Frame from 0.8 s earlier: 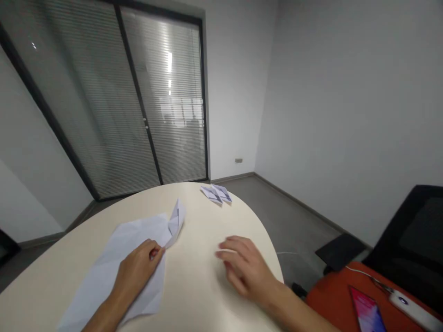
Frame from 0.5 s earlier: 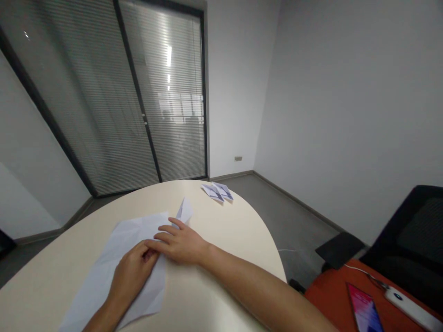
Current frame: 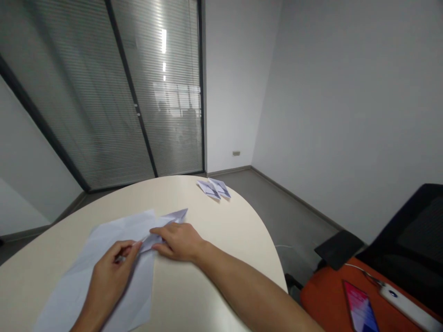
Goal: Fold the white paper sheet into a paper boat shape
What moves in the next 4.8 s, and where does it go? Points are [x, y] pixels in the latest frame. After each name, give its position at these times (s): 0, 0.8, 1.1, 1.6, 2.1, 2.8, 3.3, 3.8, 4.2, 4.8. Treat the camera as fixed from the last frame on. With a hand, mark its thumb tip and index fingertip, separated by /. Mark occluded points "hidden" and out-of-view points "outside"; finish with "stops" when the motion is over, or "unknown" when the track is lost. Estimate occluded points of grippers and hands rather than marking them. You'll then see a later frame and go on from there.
white paper boat: [165, 227] [147, 243] [139, 238] [126, 239] [131, 232] [132, 231] [120, 236] [132, 245] [138, 252] [152, 237]
left hand: [141, 243]/[137, 245] [146, 254]/[141, 238] [124, 244]/[127, 234] [100, 238]/[109, 238] [98, 241]/[105, 239] [101, 244]/[107, 237] [97, 244]/[106, 235] [122, 254]/[113, 233] [120, 257]/[114, 234] [109, 248]/[116, 235]
right hand: [152, 247]/[152, 231] [160, 226]/[158, 226] [146, 217]/[144, 218] [148, 230]/[139, 228] [161, 222]/[156, 220] [164, 218]/[163, 221] [146, 241]/[152, 241] [144, 221]/[143, 210] [154, 226]/[156, 214] [172, 194]/[175, 199]

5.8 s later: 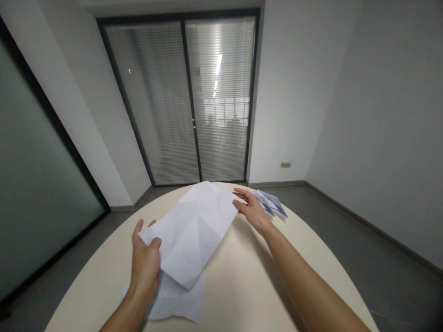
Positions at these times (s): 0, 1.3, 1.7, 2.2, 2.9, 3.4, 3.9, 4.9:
white paper boat: [194, 232] [179, 244] [176, 247] [180, 240] [178, 240] [174, 263] stops
white paper boat: [264, 203] [264, 203] [264, 203] [264, 203] [251, 197] [194, 207] [180, 207] [184, 212]
left hand: [162, 238]/[143, 220] [200, 258]/[194, 236] [204, 261]/[194, 237] [210, 267]/[203, 243] [201, 256]/[199, 238] [188, 232]/[171, 216] unknown
right hand: [233, 200]/[234, 190] [211, 218]/[206, 219] [202, 222]/[198, 223] [209, 219]/[211, 203] [267, 206]/[262, 207] [222, 213]/[217, 210] [211, 206]/[212, 207] [194, 233]/[192, 234]

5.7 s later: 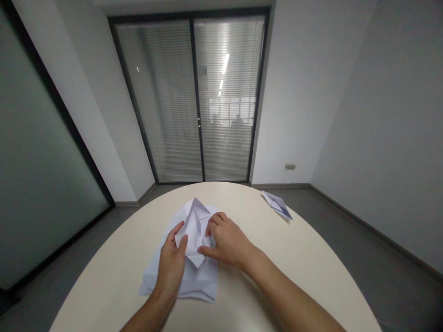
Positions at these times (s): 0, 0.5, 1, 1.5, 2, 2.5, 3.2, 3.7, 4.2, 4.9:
white paper boat: [196, 231] [192, 229] [199, 234] [197, 235] [203, 236] [199, 248] [200, 236] [198, 243] [188, 243] [182, 248]
left hand: [187, 233]/[183, 222] [189, 235]/[186, 227] [193, 240]/[188, 228] [193, 239]/[190, 230] [191, 237]/[192, 232] unknown
right hand: [199, 250]/[207, 236] [211, 229]/[210, 229] [221, 219]/[224, 215] [206, 235]/[210, 208] [218, 216]/[217, 223] [204, 224]/[201, 233] [230, 197]/[228, 203] [240, 200]/[240, 190] [230, 214]/[229, 204] [213, 243]/[210, 228]

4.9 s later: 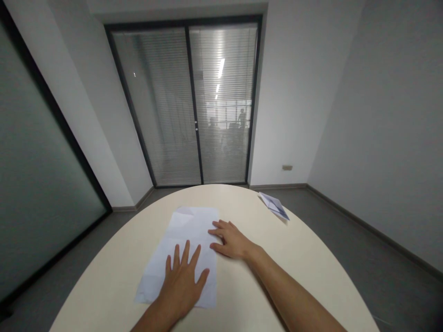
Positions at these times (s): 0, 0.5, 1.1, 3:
white paper boat: [181, 251] [183, 248] [174, 259] [174, 259]
white paper boat: [274, 206] [249, 213] [202, 228] [205, 241]
left hand: [204, 269]/[199, 246] [204, 267]/[198, 246] [194, 241]/[180, 227] [201, 250]/[199, 235]

